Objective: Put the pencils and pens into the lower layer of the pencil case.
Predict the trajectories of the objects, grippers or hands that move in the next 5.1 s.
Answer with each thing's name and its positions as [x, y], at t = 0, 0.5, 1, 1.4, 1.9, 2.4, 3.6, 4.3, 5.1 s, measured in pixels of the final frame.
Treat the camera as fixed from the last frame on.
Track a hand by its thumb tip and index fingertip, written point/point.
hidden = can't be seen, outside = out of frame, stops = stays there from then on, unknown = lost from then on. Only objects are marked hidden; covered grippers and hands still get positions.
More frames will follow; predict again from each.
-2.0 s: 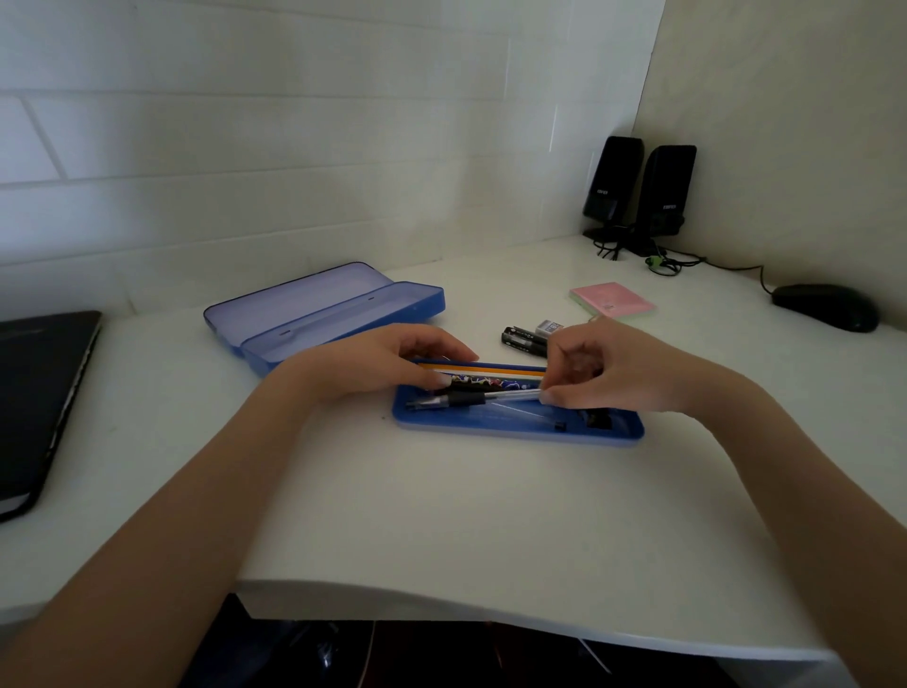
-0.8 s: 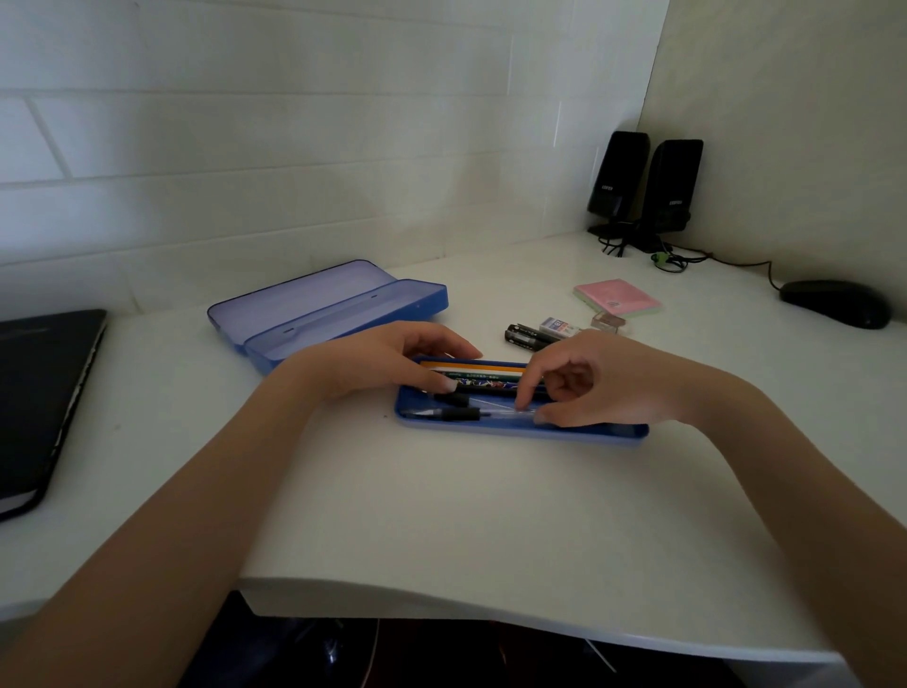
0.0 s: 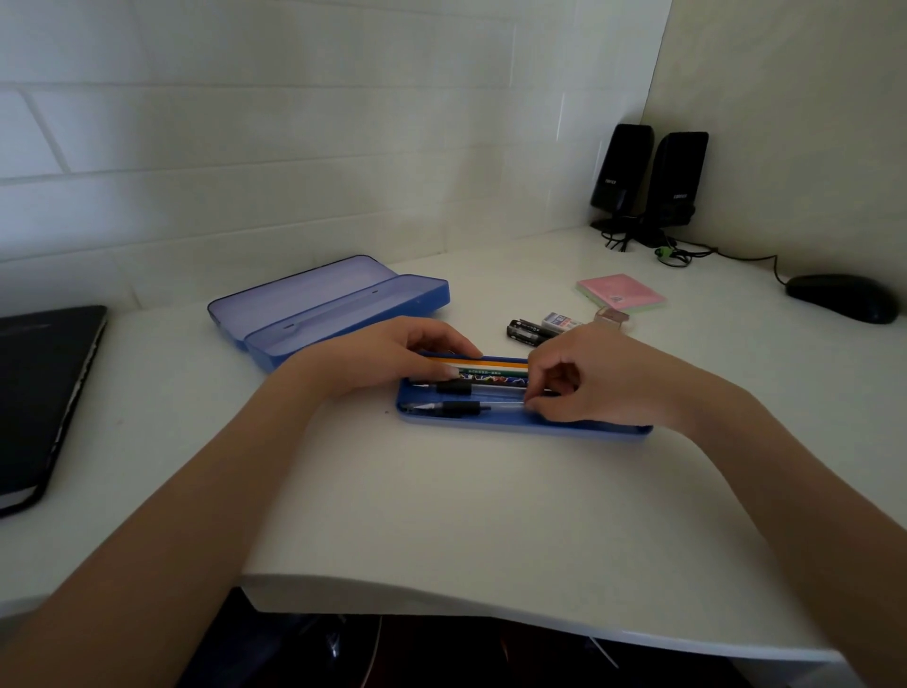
clear pen with black grip: [530, 338] [530, 338] [530, 338] [530, 338] [530, 338] [585, 336] [490, 407] [501, 404] [501, 404]
clear pen with black grip: [537, 329] [537, 329] [537, 329] [537, 329] [537, 329] [537, 329] [537, 329] [583, 330] [589, 337]
left hand: [460, 372]/[484, 357] [464, 389]/[488, 355] [466, 394]/[490, 358] [468, 392]/[486, 363] [470, 391]/[488, 362] [469, 393]/[487, 362] [473, 402]/[495, 363] stops
right hand: [527, 406]/[531, 405] [536, 398]/[544, 394] [544, 339]/[557, 344] [613, 319]/[601, 315] [592, 318]/[591, 319] [589, 341]/[600, 334] [492, 414]/[515, 405] [583, 333]/[581, 320] [595, 331]/[603, 331]

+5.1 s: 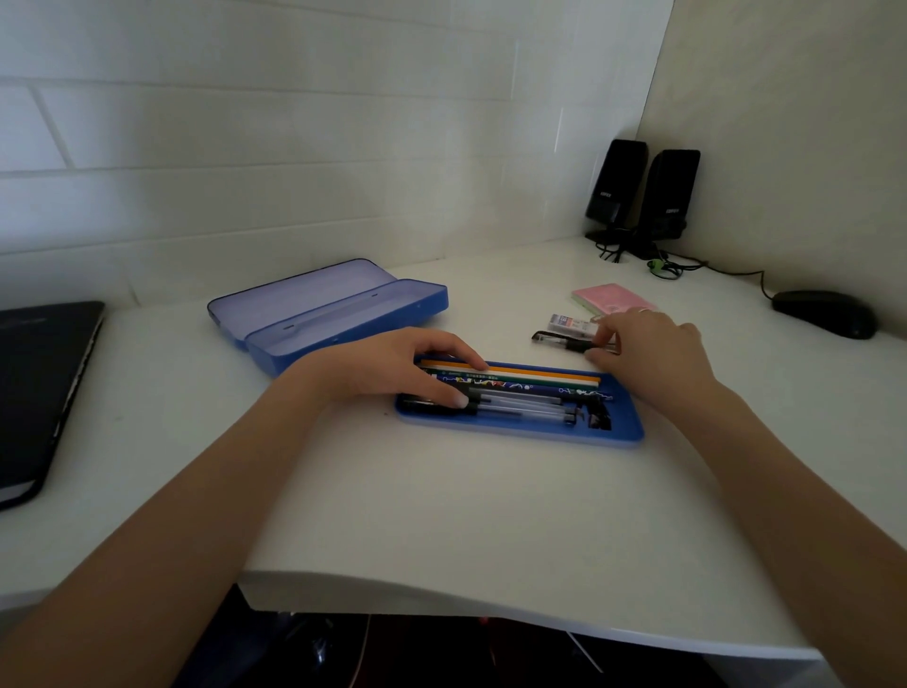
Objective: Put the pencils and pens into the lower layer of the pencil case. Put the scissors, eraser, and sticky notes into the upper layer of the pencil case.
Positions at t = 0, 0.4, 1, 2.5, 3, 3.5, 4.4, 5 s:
blue hinged pencil case: [329, 312] [329, 312] [329, 312] [302, 286] [338, 256] [440, 329] [454, 341] [461, 344]
blue inner pen tray: [519, 403] [519, 403] [519, 403] [490, 355] [475, 310] [538, 320] hidden hidden
clear pen with black grip: [584, 345] [537, 348] [478, 413] [456, 373] hidden hidden hidden hidden
black-handled scissors: [609, 351] [609, 351] [609, 351] [609, 351] [609, 351] [609, 351] [625, 350] [624, 338]
left hand: [473, 403]/[493, 369] [473, 401]/[492, 369] [471, 398]/[490, 366] [377, 271]/[364, 281] [411, 272]/[401, 285] [508, 377]/[495, 379] [370, 270]/[362, 270] [373, 303]/[356, 289]
right hand: [590, 339]/[597, 339] [535, 355]/[541, 354] [477, 427]/[485, 417] [467, 378]/[469, 378] [439, 326]/[437, 323] [588, 287]/[575, 300] [629, 347]/[645, 339] [647, 333]/[636, 326]

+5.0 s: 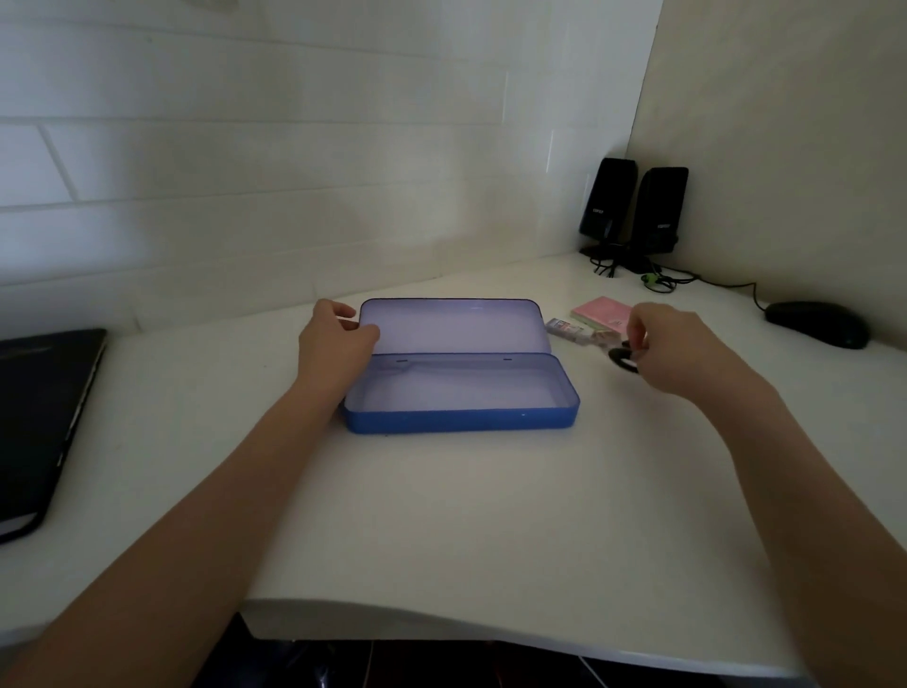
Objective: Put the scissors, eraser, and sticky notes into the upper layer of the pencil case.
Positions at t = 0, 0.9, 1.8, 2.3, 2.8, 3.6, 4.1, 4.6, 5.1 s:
black-handled scissors: [619, 355] [467, 403] [482, 405] stops
white eraser in printed sleeve: [568, 331] [568, 331] [565, 333] [570, 332] [574, 299] [564, 403] stops
small brown sharpener: [605, 339] [605, 339] hidden hidden hidden hidden [599, 361] [605, 339] [546, 369]
right hand: [642, 348]/[631, 342] [519, 395]/[505, 405] [582, 346]/[569, 328] [568, 342]/[558, 339] [570, 302]/[561, 283] [566, 332]/[558, 307] [583, 358]/[583, 351] [594, 342]/[581, 332] [535, 378]/[514, 377]

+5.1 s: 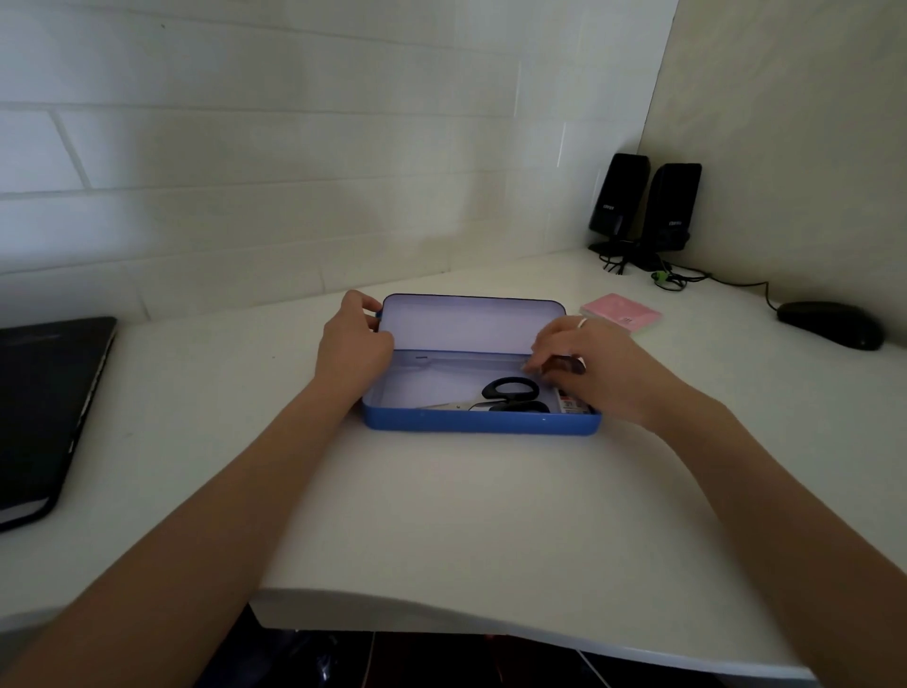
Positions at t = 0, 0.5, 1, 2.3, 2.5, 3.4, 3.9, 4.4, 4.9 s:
pink sticky note pad: [621, 311] [621, 311] [621, 311] [602, 312] [603, 315] [410, 387] [406, 378] [419, 380] [424, 382]
left hand: [378, 334]/[377, 308] [380, 333]/[380, 309] [379, 333]/[380, 309] [380, 332]/[379, 309] [381, 332]/[378, 309] [378, 335]/[383, 313] [379, 334]/[382, 314] [389, 329]/[383, 312] [447, 346]/[391, 310]
right hand: [545, 374]/[523, 372] [565, 364]/[538, 364] [569, 354]/[530, 370] [593, 317]/[618, 310] [585, 319]/[626, 304] [390, 403]/[389, 361] [410, 369]/[416, 377] [440, 361]/[431, 358] [479, 409]/[490, 400]

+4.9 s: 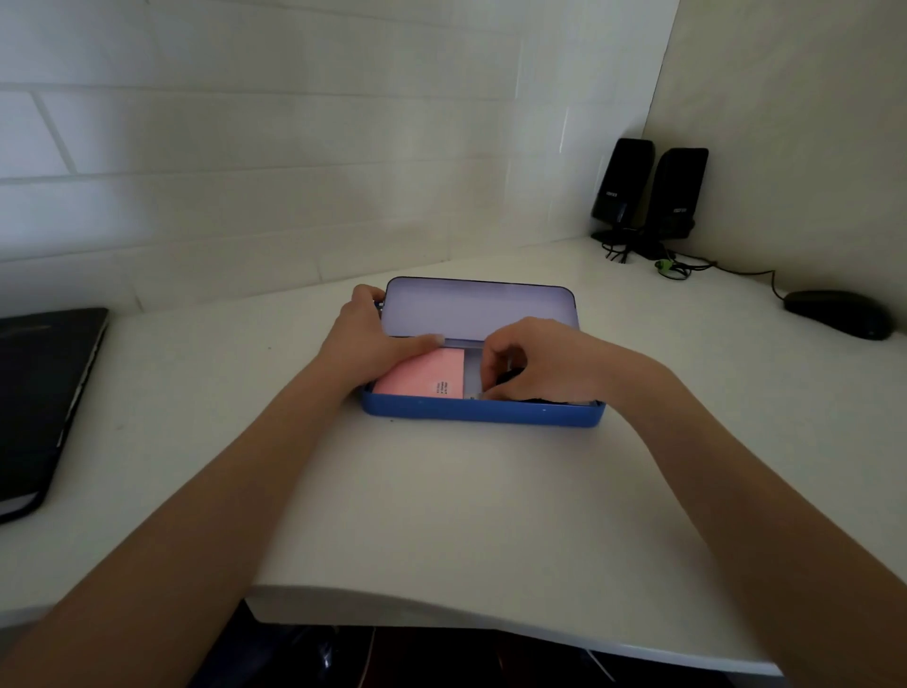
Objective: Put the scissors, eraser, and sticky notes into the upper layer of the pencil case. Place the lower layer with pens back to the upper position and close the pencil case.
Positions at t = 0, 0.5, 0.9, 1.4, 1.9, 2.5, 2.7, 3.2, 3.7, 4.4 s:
blue hinged pencil case: [480, 349] [480, 349] [484, 349] [556, 346] [583, 346] [570, 343] [547, 346] [522, 353] stops
blue inner pen tray: hidden hidden hidden [427, 318] [450, 318] [445, 271] [515, 301] [515, 337] [519, 362] [528, 367]
black-handled scissors: [502, 386] [604, 382] [604, 382] [604, 382] [604, 382] [604, 382] [604, 382] [604, 382] [604, 382] hidden
left hand: [446, 337]/[389, 300] [445, 337]/[389, 298] [383, 295]/[389, 301] [448, 350]/[374, 266] [447, 339]/[411, 269] [432, 302]/[386, 236] [475, 336]/[454, 263] [484, 373]/[478, 288] [486, 400]/[488, 331] [491, 415]/[487, 335]
right hand: [478, 401]/[490, 392] [517, 300]/[521, 298] [574, 324]/[570, 293] [637, 316]/[620, 294] [665, 317]/[644, 297] [659, 314]/[642, 297] [651, 279]/[630, 295] [598, 310]/[595, 299] [598, 305]/[592, 299] [587, 304]/[593, 301]

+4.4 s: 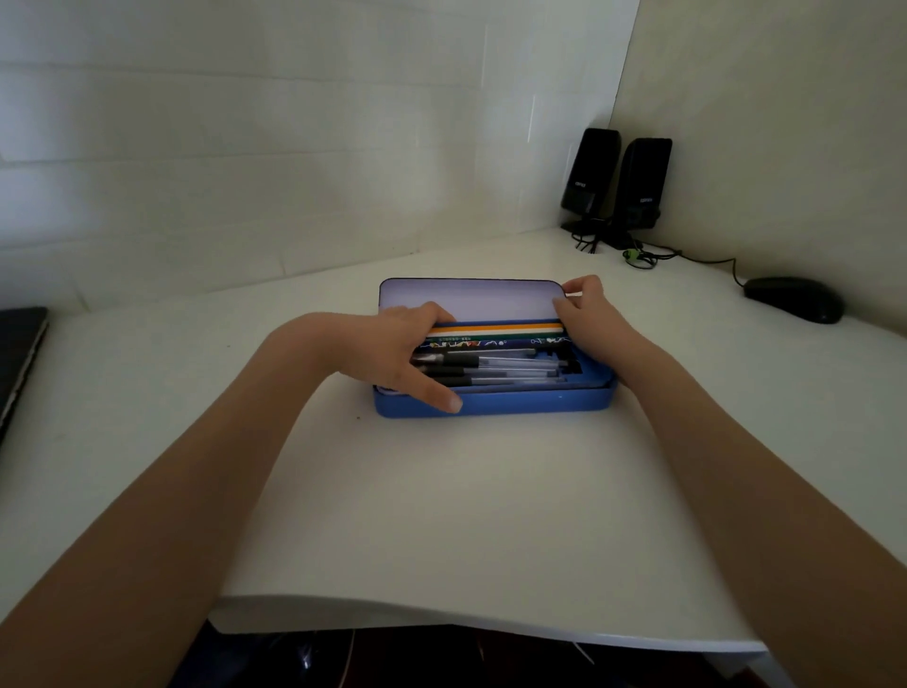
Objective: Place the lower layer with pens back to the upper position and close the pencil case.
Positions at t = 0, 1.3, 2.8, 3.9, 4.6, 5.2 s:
blue hinged pencil case: [489, 346] [463, 349] stops
blue inner pen tray: [496, 359] [469, 367] stops
clear pen with black grip: [488, 362] [488, 362] [456, 372] [453, 366] [449, 373] [450, 375]
left hand: [460, 409]/[456, 327] [385, 305]/[392, 286] [399, 374]/[398, 361] [390, 376]/[409, 360] [402, 373]/[412, 362] [398, 377]/[412, 365]
right hand: [555, 294]/[562, 291] [542, 290]/[546, 286] [499, 376]/[513, 378] [494, 368]/[492, 366] [480, 371]/[495, 373] [484, 373]/[496, 368]

